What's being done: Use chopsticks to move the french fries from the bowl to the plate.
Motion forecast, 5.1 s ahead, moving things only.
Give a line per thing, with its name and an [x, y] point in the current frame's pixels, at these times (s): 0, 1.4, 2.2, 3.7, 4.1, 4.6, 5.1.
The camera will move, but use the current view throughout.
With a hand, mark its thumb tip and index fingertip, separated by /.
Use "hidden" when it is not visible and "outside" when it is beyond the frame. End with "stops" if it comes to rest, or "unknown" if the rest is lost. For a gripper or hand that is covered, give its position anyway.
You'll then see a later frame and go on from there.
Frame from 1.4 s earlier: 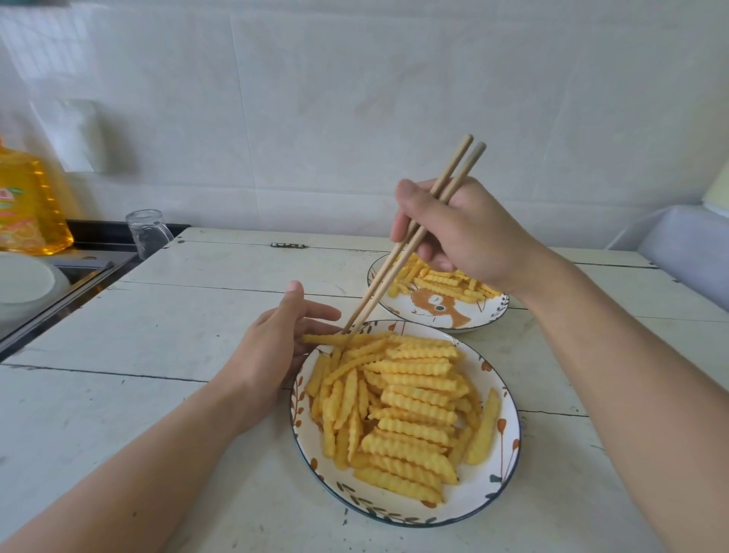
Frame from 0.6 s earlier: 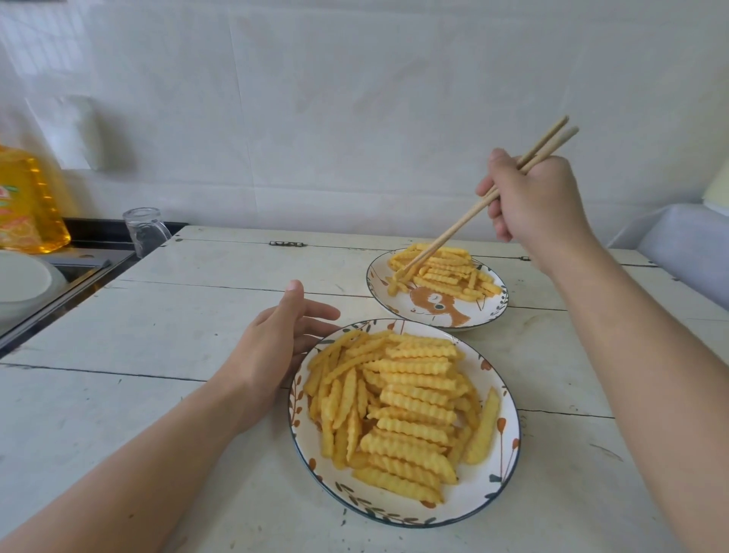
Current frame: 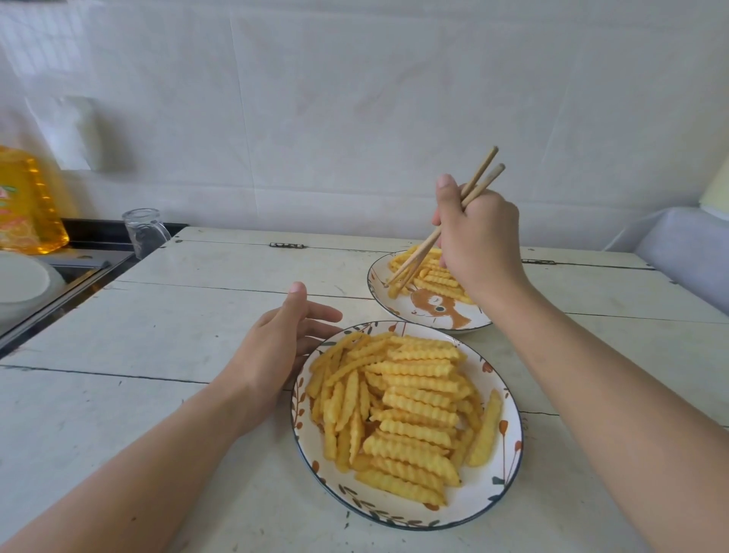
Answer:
pair of wooden chopsticks: [442, 228] [441, 237] [603, 228] [457, 250] [541, 251] [622, 269] [633, 217]
short pointed crinkle-cut fry: hidden [395, 277] [435, 324] [371, 399] stops
golden crinkle-cut fry: hidden hidden hidden [404, 279] [411, 275] [479, 359] [471, 371]
right hand: [448, 170]/[437, 225] [448, 189]/[438, 237] [663, 140]/[626, 207] [471, 206]/[455, 249] [575, 221]/[539, 245] [637, 220]/[621, 260] [645, 180]/[621, 210]

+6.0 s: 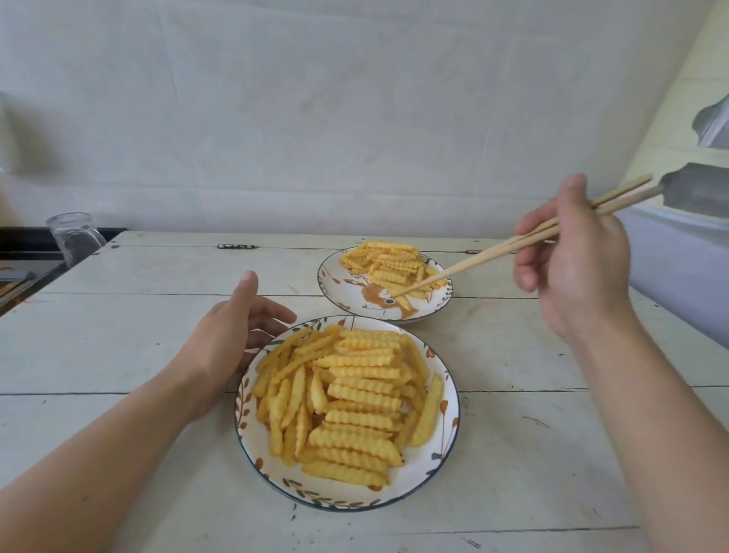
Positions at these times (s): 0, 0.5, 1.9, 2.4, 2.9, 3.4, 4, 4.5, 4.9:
pair of wooden chopsticks: [524, 241] [527, 260] [506, 263] [437, 277] [546, 248] [505, 262] [457, 278] [496, 249] [515, 260]
small crinkle-cut fry: [402, 301] [426, 364] hidden hidden hidden hidden hidden hidden hidden
small golden fry: hidden hidden [421, 284] [315, 326] [321, 333] [321, 333] hidden hidden hidden
thick crinkle-cut fry: hidden hidden hidden hidden hidden [433, 279] [320, 330] [307, 336] [307, 336]
right hand: [575, 176]/[525, 232] [544, 186]/[520, 255] [528, 223]/[494, 258] [475, 220]/[432, 266] [573, 212]/[534, 242] [519, 223]/[491, 256] [514, 210]/[468, 262] [542, 205]/[497, 240] [531, 221]/[498, 254]

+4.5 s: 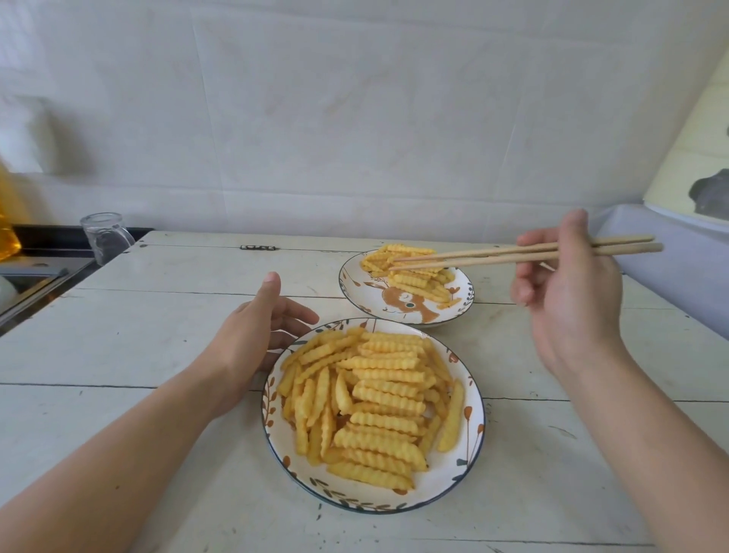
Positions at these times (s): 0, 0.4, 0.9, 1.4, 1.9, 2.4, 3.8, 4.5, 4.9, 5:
pair of wooden chopsticks: [524, 254] [542, 266] [531, 270] [554, 264] [537, 270] [431, 319] [506, 273] [509, 273] [562, 253] [558, 256]
stubby crinkle-cut fry: hidden hidden hidden hidden [449, 293] [293, 402] [285, 429] stops
thin crinkle-cut fry: hidden hidden hidden hidden hidden hidden [446, 303] [439, 310] [314, 449] [314, 449]
right hand: [573, 210]/[526, 245] [560, 227]/[525, 259] [557, 233]/[518, 264] [596, 221]/[544, 259] [564, 231]/[521, 267] [496, 238]/[439, 302] [510, 232]/[504, 274] [518, 229]/[497, 271] [588, 208]/[541, 250] [582, 209]/[537, 253]

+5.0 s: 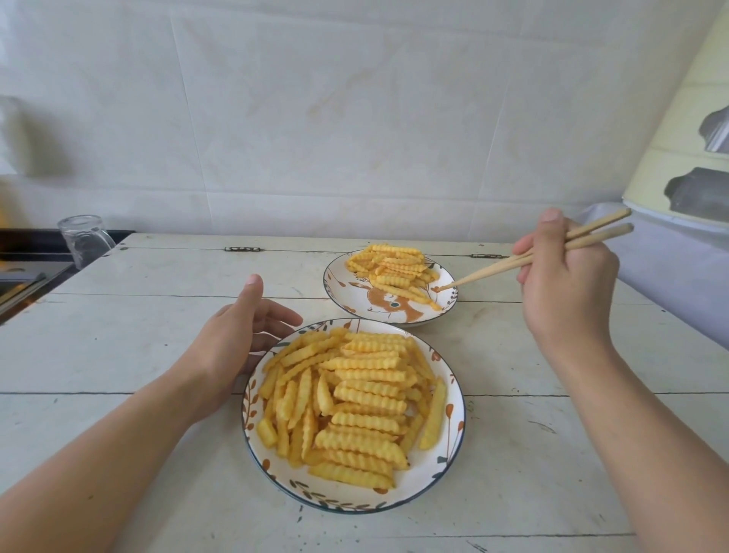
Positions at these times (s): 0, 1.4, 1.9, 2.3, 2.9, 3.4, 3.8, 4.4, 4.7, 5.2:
pair of wooden chopsticks: [534, 254] [525, 252] [495, 271] [511, 260] [485, 263] [481, 275] [479, 277] [467, 310] [480, 299] [477, 273]
short crinkle-cut fry: hidden hidden [415, 290] [383, 302] [328, 483] stops
long crinkle-cut fry: hidden hidden hidden hidden hidden [390, 290] [385, 297] [321, 437] [343, 468] [343, 468]
right hand: [556, 208]/[515, 251] [547, 212]/[508, 246] [510, 234]/[481, 267] [570, 201]/[520, 251] [523, 212]/[491, 255] [485, 240]/[464, 272] [491, 239]/[466, 273] [521, 212]/[479, 288] [509, 210]/[489, 277] [484, 242]/[463, 268]

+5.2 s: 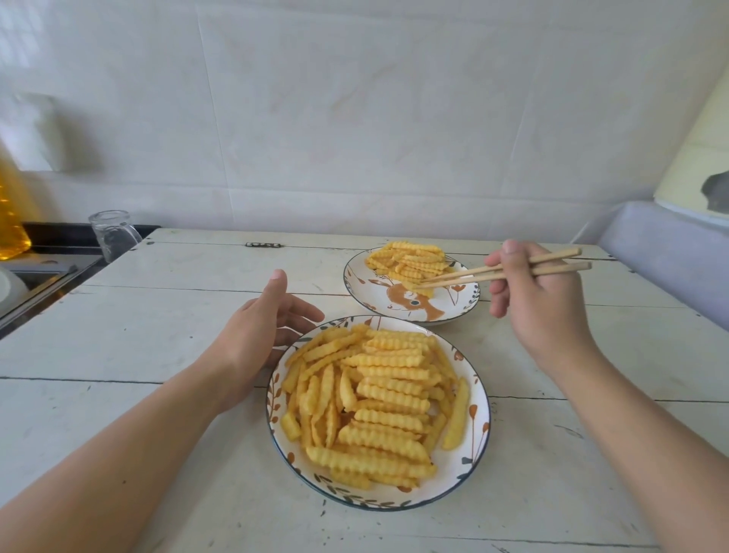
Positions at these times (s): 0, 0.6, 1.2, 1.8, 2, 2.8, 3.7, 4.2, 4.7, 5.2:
pair of wooden chopsticks: [503, 271] [513, 297] [544, 250] [487, 266] [481, 264] [523, 278] [476, 270] [461, 270] [495, 249] [444, 308]
medium crinkle-cut fry: [418, 288] [365, 397] [353, 443] stops
tapered crinkle-cut fry: hidden hidden hidden hidden [415, 261] [384, 354] [372, 430] stops
narrow crinkle-cut fry: hidden hidden hidden hidden hidden hidden hidden [394, 263] [385, 251] [326, 386]
right hand: [512, 239]/[489, 267] [560, 204]/[526, 270] [578, 211]/[541, 242] [495, 243]/[471, 258] [492, 242]/[468, 260] [577, 196]/[538, 253] [489, 246]/[465, 264] [470, 244]/[452, 266] [534, 216]/[487, 245] [484, 230]/[461, 287]

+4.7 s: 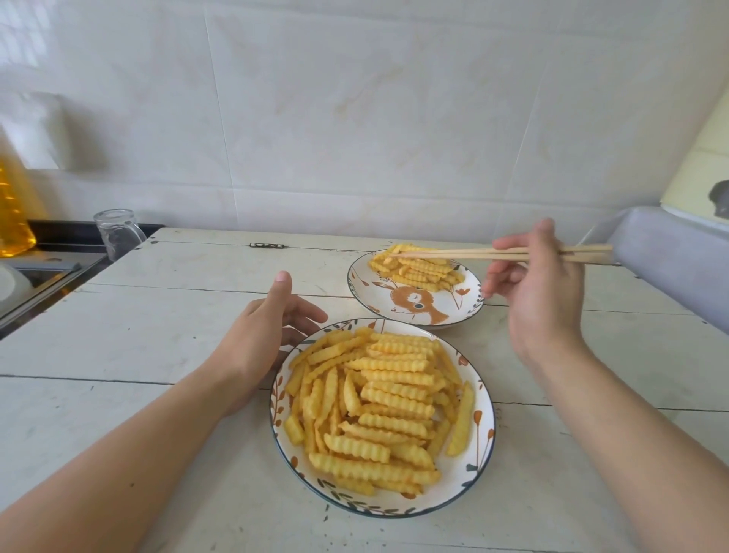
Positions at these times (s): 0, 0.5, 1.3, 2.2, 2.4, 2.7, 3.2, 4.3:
pair of wooden chopsticks: [501, 254] [451, 313] [496, 278] [502, 277] [514, 274] [521, 273] [529, 302] [518, 275]
narrow crinkle-cut fry: [390, 254] [329, 389] [324, 399] stops
large crinkle-cut fry: hidden hidden [411, 281] [419, 290] [419, 290] [414, 297] [378, 414] [383, 421]
right hand: [541, 221]/[494, 250] [492, 235]/[468, 292] [513, 242]/[488, 268] [516, 241]/[492, 268] [531, 238]/[502, 267] [544, 233]/[508, 269] [555, 212]/[536, 277] [544, 236]/[510, 270]

